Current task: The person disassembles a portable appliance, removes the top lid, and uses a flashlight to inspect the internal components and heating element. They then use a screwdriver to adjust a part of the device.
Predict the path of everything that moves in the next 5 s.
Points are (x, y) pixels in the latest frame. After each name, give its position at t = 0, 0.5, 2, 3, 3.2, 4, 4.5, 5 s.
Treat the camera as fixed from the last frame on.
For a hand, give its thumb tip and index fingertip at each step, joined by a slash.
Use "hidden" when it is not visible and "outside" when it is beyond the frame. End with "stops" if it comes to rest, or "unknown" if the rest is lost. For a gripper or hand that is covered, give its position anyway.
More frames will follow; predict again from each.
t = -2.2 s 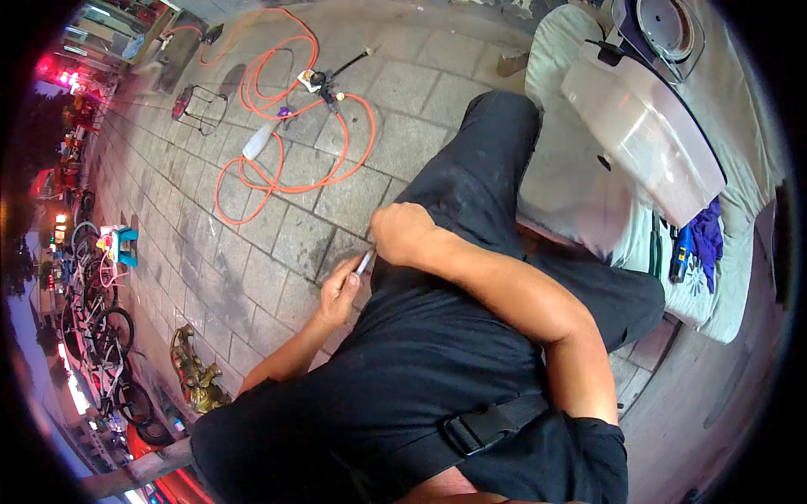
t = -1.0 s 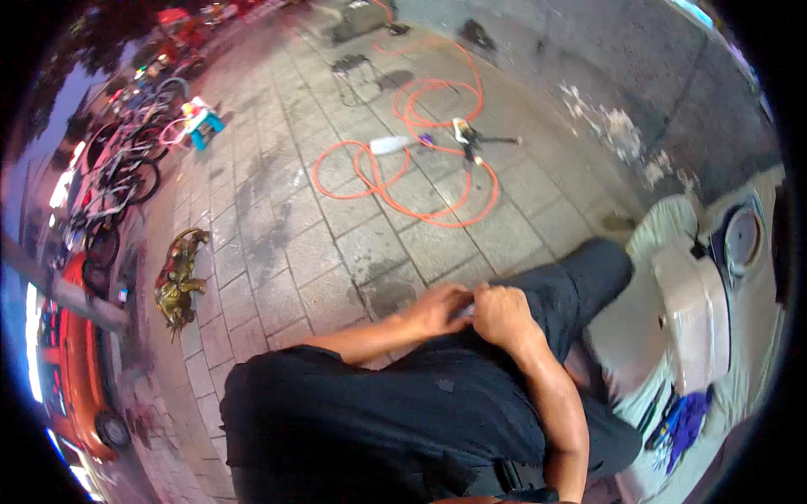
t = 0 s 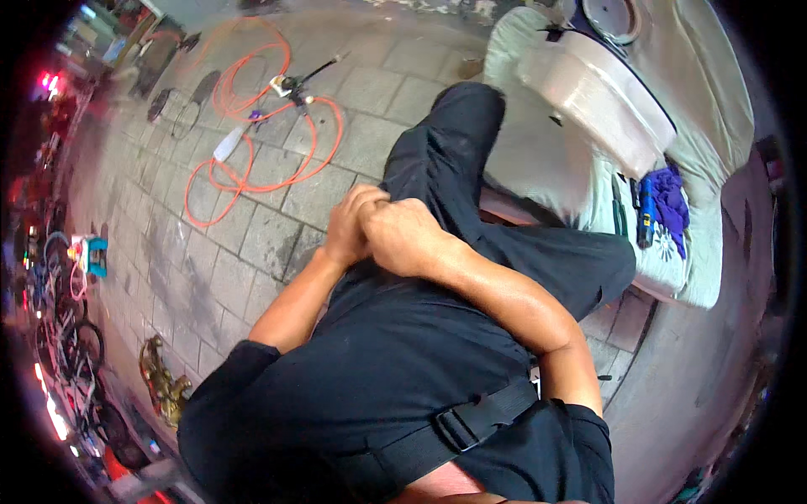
left hand: (384, 229)/(379, 204) (374, 234)/(380, 219) (448, 42)/(444, 39) (561, 2)/(557, 0) stops
right hand: (374, 241)/(373, 229) (387, 223)/(383, 218) (704, 146)/(691, 150) (636, 28)/(642, 32) (635, 27)/(642, 30) (638, 28)/(640, 32) (635, 28)/(634, 30) (633, 26)/(633, 28)

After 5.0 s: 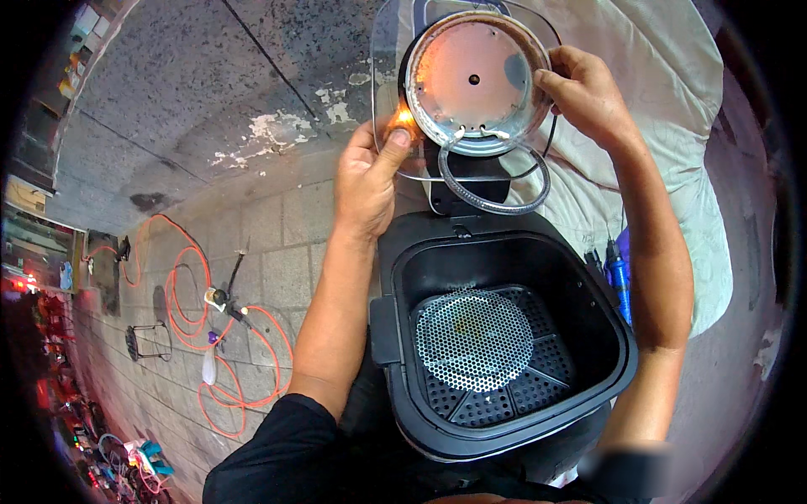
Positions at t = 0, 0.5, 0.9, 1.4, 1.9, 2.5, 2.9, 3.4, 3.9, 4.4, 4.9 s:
left hand: (409, 135)/(406, 121) (427, 135)/(414, 113) (432, 137)/(421, 114) (431, 136)/(421, 116) (437, 132)/(418, 104) (446, 140)/(414, 94) (440, 140)/(409, 97) (447, 142)/(416, 97) (448, 143)/(418, 96) (445, 143)/(419, 99) (441, 138)/(413, 106)
right hand: (541, 73)/(540, 67) (500, 90)/(505, 84) (456, 121)/(448, 113) (455, 124)/(450, 111) (519, 59)/(522, 42) (538, 48)/(548, 47) (535, 59)/(550, 64) (446, 112)/(457, 110) (448, 117)/(452, 115) (455, 123)/(450, 122) (529, 88)/(530, 80)

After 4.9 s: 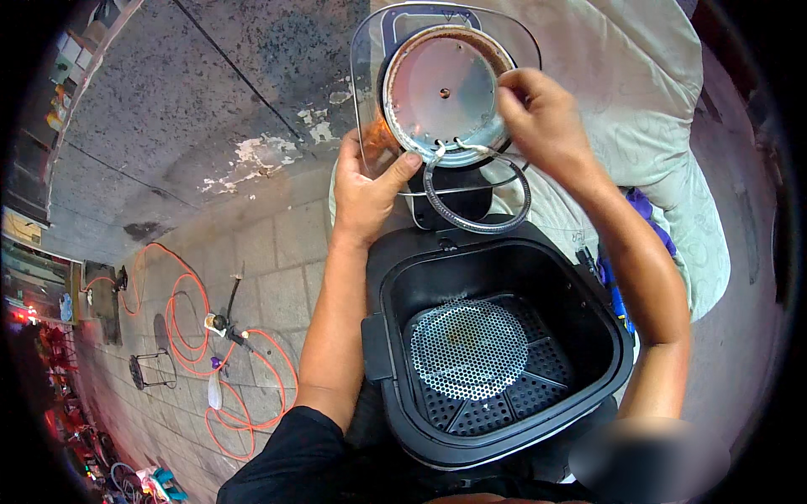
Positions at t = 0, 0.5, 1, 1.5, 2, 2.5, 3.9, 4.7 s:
air fryer lid with glass rim and heating element: (446, 94) (448, 95) (456, 92) (504, 84) (568, 184) (540, 236) (526, 280) (475, 257)
left hand: (417, 155)/(389, 124) (395, 149)/(383, 134) (402, 154)/(393, 129) (443, 212)/(430, 177) (453, 279)/(456, 267) (457, 316)/(429, 160) (358, 223)/(305, 135) (351, 234)/(338, 164)
right hand: (502, 94)/(503, 85) (516, 90)/(519, 84) (531, 89)/(533, 83) (600, 119)/(604, 112) (638, 235)/(645, 220) (610, 278)/(626, 253) (592, 324)/(611, 298) (598, 288)/(602, 284)

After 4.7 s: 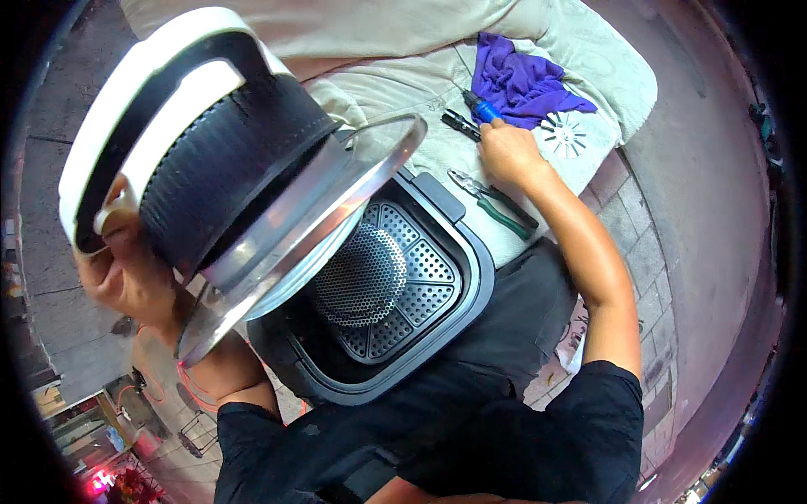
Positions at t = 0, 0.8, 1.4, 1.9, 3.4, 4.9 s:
air fryer lid with glass rim and heating element: (240, 183) (204, 214) (156, 267) (160, 275) (168, 264) (162, 260)
black flashlight: (464, 126) (587, 79) (529, 224) (423, 302) (283, 286) (207, 369)
left hand: (118, 222)/(119, 189) (131, 240)/(106, 201) (111, 287)/(85, 223) (116, 310)/(93, 261) (130, 265)/(109, 239) (123, 269)/(96, 223)
right hand: (491, 146)/(496, 141) (611, 115)/(600, 72) (680, 215)/(623, 80) (656, 215)/(568, 88) (530, 250)/(475, 93) (429, 348)/(326, 279)

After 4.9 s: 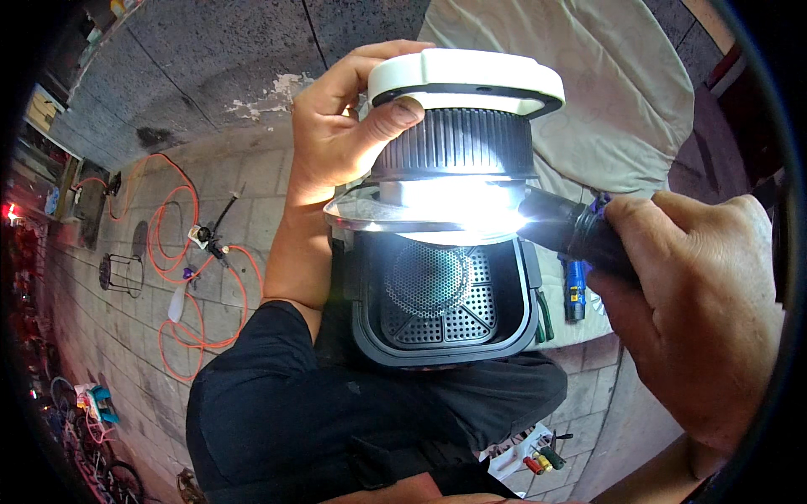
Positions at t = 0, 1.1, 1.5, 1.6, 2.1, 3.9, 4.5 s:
air fryer lid with glass rim and heating element: (454, 146) (447, 144) (444, 144) (448, 144) (440, 141) (439, 127) (445, 125)
black flashlight: (580, 231) (588, 243) (602, 229) (605, 228) (595, 224) (574, 206) (591, 197)
left hand: (422, 114)/(417, 65) (413, 117)/(415, 74) (420, 116)/(414, 78) (425, 116)/(418, 78) (417, 110)/(416, 66) (407, 94)/(402, 55) (411, 91)/(403, 53)
right hand: (621, 281)/(630, 239) (622, 290)/(628, 243) (635, 286)/(650, 235) (637, 282)/(655, 228) (628, 275)/(645, 226) (603, 248)/(616, 225) (624, 253)/(634, 208)

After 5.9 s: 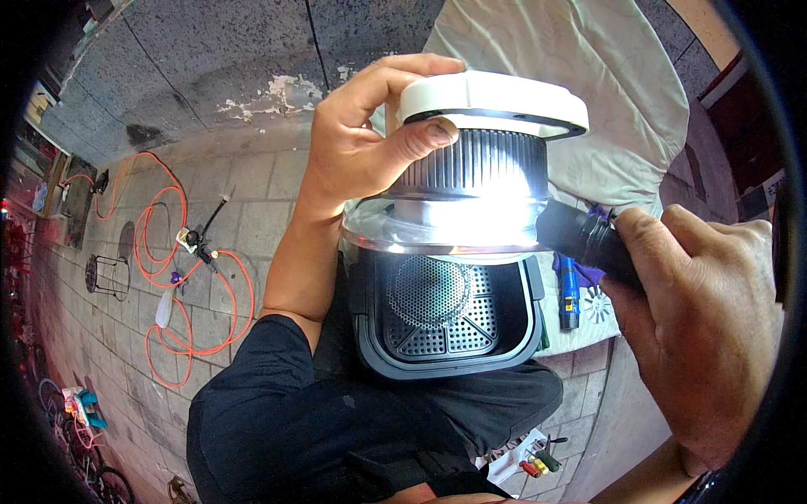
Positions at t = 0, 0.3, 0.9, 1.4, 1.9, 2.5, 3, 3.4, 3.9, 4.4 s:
air fryer lid with glass rim and heating element: (469, 165) (468, 163) (459, 147) (460, 140) (455, 143) (464, 139) (465, 146) (458, 168) (467, 175) (452, 158)
black flashlight: (593, 239) (590, 239) (595, 221) (591, 208) (592, 178) (604, 165) (601, 187) (601, 217) (611, 240) (592, 223)
left hand: (454, 140)/(447, 99) (448, 133)/(444, 90) (428, 117)/(419, 65) (420, 108)/(413, 64) (391, 98)/(382, 57) (415, 100)/(409, 63) (432, 111)/(420, 70) (444, 143)/(431, 99) (454, 143)/(448, 99) (414, 121)/(410, 79)
right hand: (633, 287)/(648, 237) (629, 291)/(642, 244) (630, 263)/(637, 208) (622, 249)/(629, 204) (614, 212)/(613, 168) (626, 208)/(617, 161) (651, 220)/(635, 169) (648, 268)/(641, 194) (655, 288)/(651, 214) (649, 270)/(637, 202)

